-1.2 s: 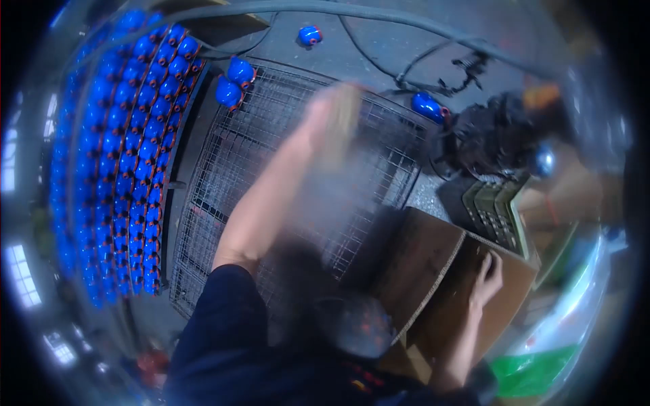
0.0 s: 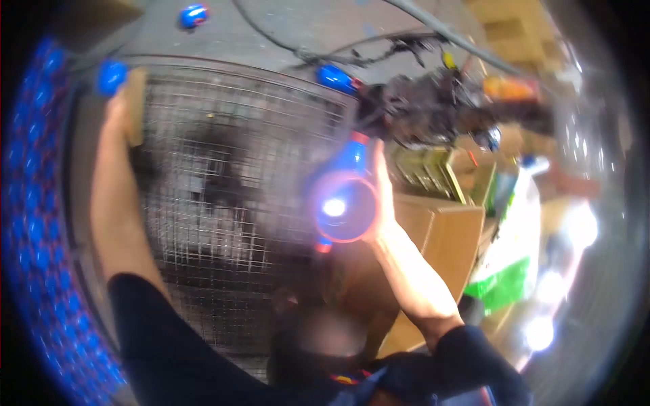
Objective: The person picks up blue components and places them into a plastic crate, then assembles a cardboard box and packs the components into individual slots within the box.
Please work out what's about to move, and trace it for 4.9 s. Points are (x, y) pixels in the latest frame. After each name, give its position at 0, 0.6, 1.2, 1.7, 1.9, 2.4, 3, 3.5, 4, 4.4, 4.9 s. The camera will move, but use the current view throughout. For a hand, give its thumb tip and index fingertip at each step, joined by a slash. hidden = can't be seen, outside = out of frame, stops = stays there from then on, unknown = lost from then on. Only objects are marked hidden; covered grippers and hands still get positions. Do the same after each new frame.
stack of small cardboard dividers: (136, 107) (262, 298) (322, 314) (331, 330) (372, 341) (358, 331) (305, 304) (275, 273) (238, 107) (224, 50) (215, 35)
blue housing with red rims: (345, 198) (449, 307) hidden hidden hidden hidden hidden hidden hidden hidden hidden
blue housing with red rims: (112, 78) (290, 232) (397, 261) (426, 266) (459, 290) (430, 280) (428, 268) (376, 298) hidden hidden hidden
left hand: (127, 81)/(134, 93) (265, 254)/(270, 253) (344, 268)/(342, 266) (387, 279)/(380, 281) (411, 307)/(406, 306) (405, 279)/(393, 286) (326, 248)/(353, 267) (260, 232)/(274, 243) (232, 69)/(245, 72) (220, 13)/(229, 22) (219, 13)/(219, 23)
right hand: (388, 142)/(337, 160) (469, 232)/(426, 232) (375, 280)/(381, 274) (374, 267)/(375, 260) (463, 245)/(445, 238) (463, 257)/(434, 237) (452, 259)/(445, 252) (367, 281)/(367, 269) (319, 106)/(319, 94) (282, 137)/(281, 111) (275, 143)/(277, 118)

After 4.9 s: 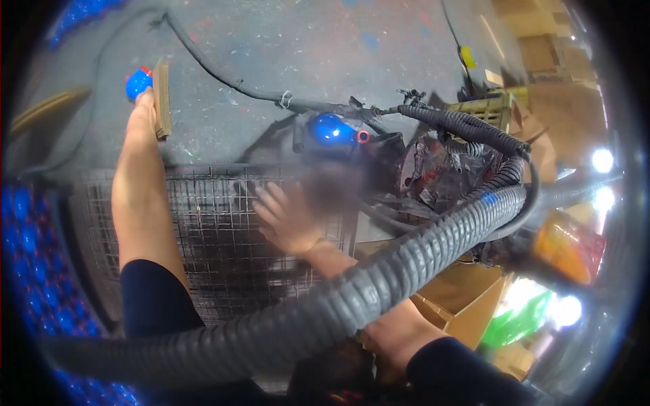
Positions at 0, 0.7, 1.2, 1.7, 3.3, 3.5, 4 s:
stack of small cardboard dividers: (162, 99) (243, 352) outside (320, 390) (386, 400) (376, 393) (349, 377)
blue housing with red rims: (139, 84) (219, 284) outside outside hidden hidden hidden
single small cardboard divider: hidden hidden hidden hidden (439, 351) (389, 333) hidden
left hand: (157, 71)/(163, 83) (218, 301)/(243, 313) outside (322, 372)/(340, 372) (404, 397)/(400, 379) (393, 392)/(390, 371) (353, 382)/(350, 353)
right hand: (264, 232)/(259, 204) (262, 218)/(256, 195) outside/(284, 399) outside (424, 369)/(427, 353) (398, 341)/(398, 335) (368, 294)/(374, 285)

